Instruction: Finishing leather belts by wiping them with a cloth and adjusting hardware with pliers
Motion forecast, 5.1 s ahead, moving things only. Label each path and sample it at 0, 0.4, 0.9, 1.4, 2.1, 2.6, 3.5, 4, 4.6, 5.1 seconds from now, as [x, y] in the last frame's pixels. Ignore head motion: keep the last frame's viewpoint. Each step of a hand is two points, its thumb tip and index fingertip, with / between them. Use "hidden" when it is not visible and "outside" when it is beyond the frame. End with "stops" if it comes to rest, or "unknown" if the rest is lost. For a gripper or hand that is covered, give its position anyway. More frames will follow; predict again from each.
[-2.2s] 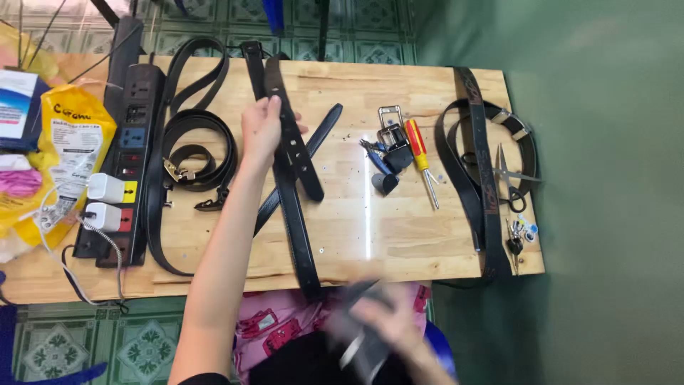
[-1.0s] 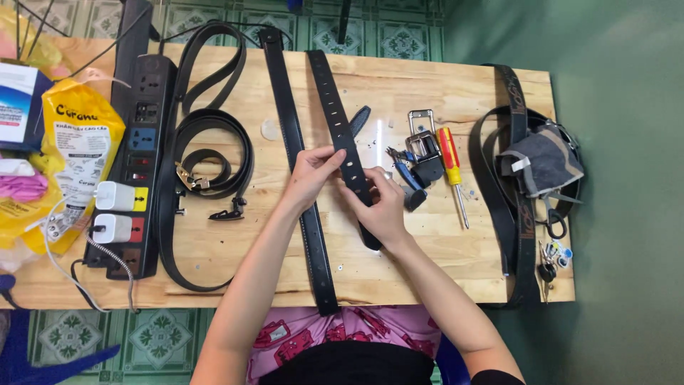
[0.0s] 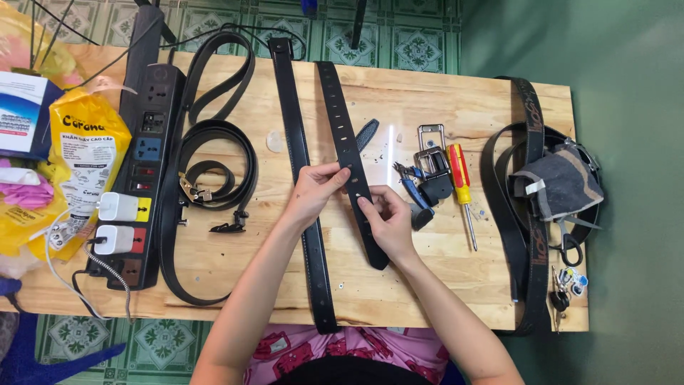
black perforated leather belt strap: [351, 166] [352, 167] [355, 172] [357, 172] [356, 173] [354, 175] [358, 172] [358, 173] [367, 178] [368, 185]
left hand: [350, 170]/[354, 164] [351, 172]/[354, 166] [357, 178]/[358, 170] [364, 188]/[364, 179] [360, 186]/[360, 179] [353, 177]/[327, 150] [351, 176]/[352, 177] [355, 179]/[357, 184] [365, 191]/[362, 184] [369, 209]/[366, 196]
right hand: [360, 199]/[361, 194] [361, 199]/[362, 190] [369, 206]/[362, 191] [374, 199]/[362, 197] [373, 201]/[363, 195] [367, 201]/[359, 189] [353, 206]/[367, 181] [362, 204]/[365, 183] [372, 200]/[369, 196] [375, 199]/[374, 198]

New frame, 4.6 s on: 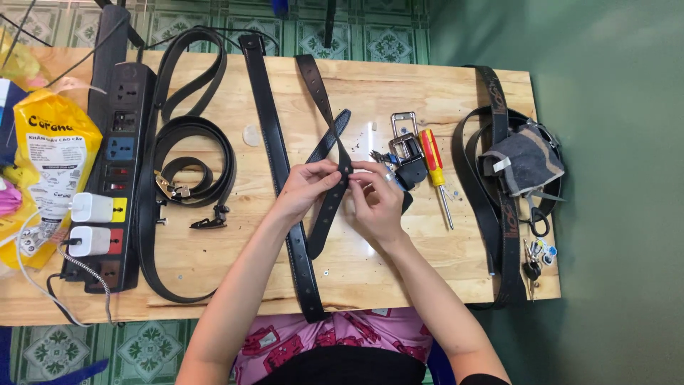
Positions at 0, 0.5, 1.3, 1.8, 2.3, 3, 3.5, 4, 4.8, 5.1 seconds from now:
black perforated leather belt strap: [344, 160] [346, 166] [354, 168] [350, 158] [333, 154] [326, 158] [325, 157] [327, 153] [322, 140] [324, 139]
blue-handled cutting pliers: [386, 164] [386, 164] [386, 164] [386, 164] [386, 164] [381, 169] [406, 150] [430, 133] [352, 172] [354, 168]
red and yellow screwdriver: [436, 176] [436, 176] [436, 176] [436, 176] [436, 176] [436, 176] [423, 142] [419, 177] [427, 166] [427, 166]
silver buckle with black leather tab: [405, 145] [405, 145] [405, 145] [405, 145] [405, 145] [405, 145] [401, 135] [410, 129] stops
left hand: [343, 174]/[341, 169] [348, 191]/[345, 179] [352, 194]/[352, 180] [353, 180]/[348, 169] [338, 162]/[336, 165] [329, 165]/[331, 169] [328, 164]/[329, 169] [324, 159]/[330, 165] [318, 148]/[325, 159] [321, 148]/[328, 160]
right hand: [350, 179]/[347, 175] [353, 178]/[352, 177] [360, 181]/[361, 186] [377, 182]/[365, 184] [409, 174]/[407, 175] [381, 185]/[390, 180] [407, 161]/[416, 158] [448, 140]/[441, 140] [338, 177]/[350, 150] [340, 175]/[351, 147]

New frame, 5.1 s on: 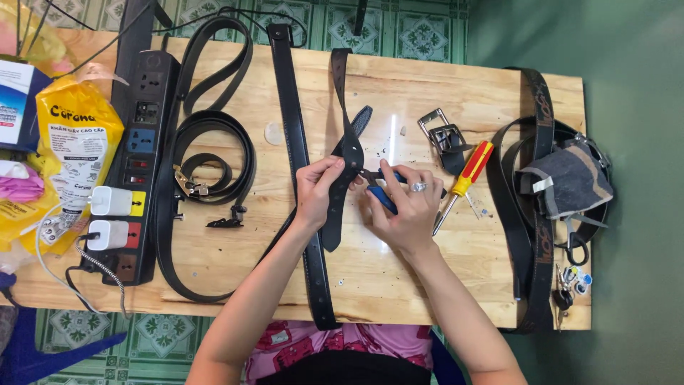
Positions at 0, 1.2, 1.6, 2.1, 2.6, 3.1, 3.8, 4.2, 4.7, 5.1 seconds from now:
black perforated leather belt strap: [352, 151] [354, 152] [359, 152] [359, 154] [362, 154] stops
blue-handled cutting pliers: [383, 186] [385, 184] [381, 186] [382, 186] [386, 186] [384, 186] [384, 194] [399, 188] [394, 186] [389, 187]
left hand: [347, 160]/[354, 174] [351, 162]/[361, 176] [348, 161]/[355, 177] [350, 161]/[353, 183] [353, 160]/[358, 186] [354, 163]/[359, 164] [370, 179]/[364, 164] [377, 177]/[371, 161] [361, 167]/[364, 159] [364, 172]/[362, 160]
right hand: [366, 191]/[380, 162] [370, 185]/[388, 163] [365, 188]/[381, 162] [366, 188]/[379, 163] [374, 190]/[384, 168] [368, 187]/[383, 164] [370, 193]/[385, 171] [383, 186]/[392, 164] [376, 186]/[394, 161] [372, 187]/[389, 166]

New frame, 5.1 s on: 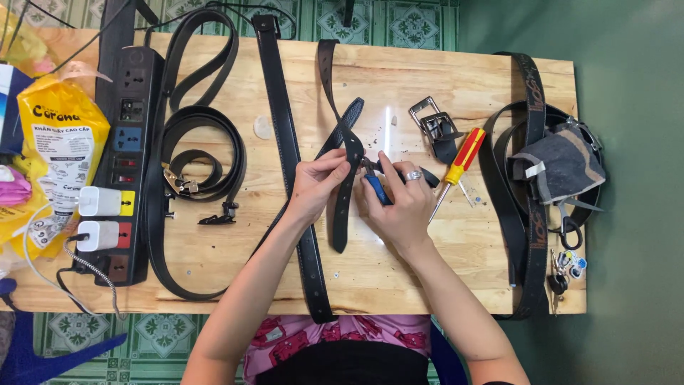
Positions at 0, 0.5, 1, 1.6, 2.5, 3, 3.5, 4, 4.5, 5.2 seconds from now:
left hand: [354, 163]/[352, 151] [354, 160]/[355, 150] [355, 163]/[355, 151] [344, 160]/[352, 152] [351, 160]/[356, 152] [349, 161]/[352, 153] [350, 162]/[354, 158] [346, 159]/[352, 157] [351, 163]/[356, 157] [340, 154]/[342, 147]

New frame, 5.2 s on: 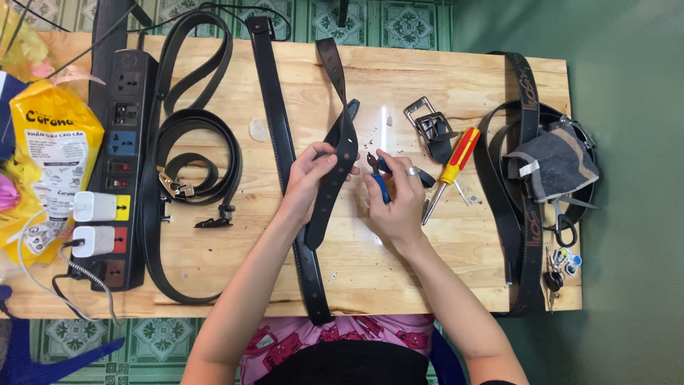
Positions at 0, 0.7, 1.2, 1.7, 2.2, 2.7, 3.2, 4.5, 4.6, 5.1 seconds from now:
black perforated leather belt strap: [347, 147] [330, 149] [318, 153] [323, 150] [330, 147] [354, 158] [355, 159] [366, 159] [368, 159] [353, 173]
blue-handled cutting pliers: [381, 175] [372, 177] [373, 178] [362, 189] [361, 191] [381, 193] stops
left hand: [336, 156]/[337, 149] [353, 169]/[325, 120] [342, 159]/[308, 129] [309, 147]/[327, 137] [339, 160]/[316, 127] [364, 192]/[355, 182] [371, 190]/[352, 186] [374, 202]/[362, 175] [353, 172]/[357, 175] [345, 171]/[354, 160]
right hand: [366, 175]/[377, 153] [356, 177]/[367, 154] [363, 179]/[377, 157] [348, 190]/[363, 175] [352, 194]/[364, 171] [372, 188]/[372, 160] [368, 184]/[370, 164] [369, 179]/[382, 151] [370, 180]/[382, 150] [352, 225]/[350, 201]

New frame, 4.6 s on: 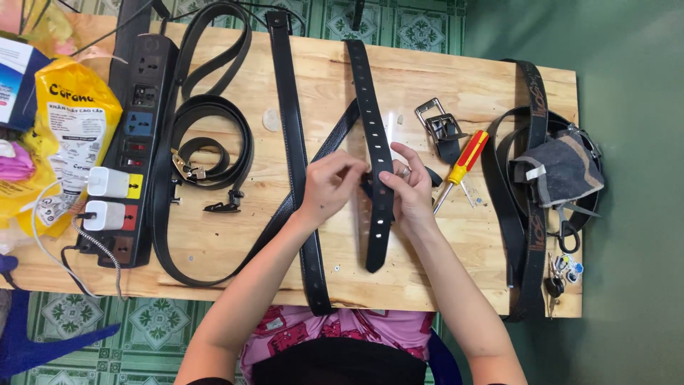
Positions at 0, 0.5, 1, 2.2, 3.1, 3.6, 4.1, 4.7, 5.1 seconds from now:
black perforated leather belt strap: [379, 153] [364, 165] [365, 184] [357, 197] [367, 207] [355, 225] [352, 249] [352, 236] [352, 237]
left hand: [365, 163]/[369, 166] [357, 162]/[366, 153] [373, 194]/[359, 195] [357, 166]/[342, 149] [376, 182]/[358, 157] [361, 169]/[339, 155] [362, 174]/[341, 142] [363, 182]/[365, 152] [362, 181]/[364, 155]
right hand: [380, 173]/[394, 145] [361, 216]/[359, 192] [371, 196]/[359, 200] [354, 215]/[364, 230] [374, 176]/[377, 191] [356, 212]/[368, 221] [360, 220]/[374, 224] [369, 178]/[369, 165] [365, 181]/[364, 166]

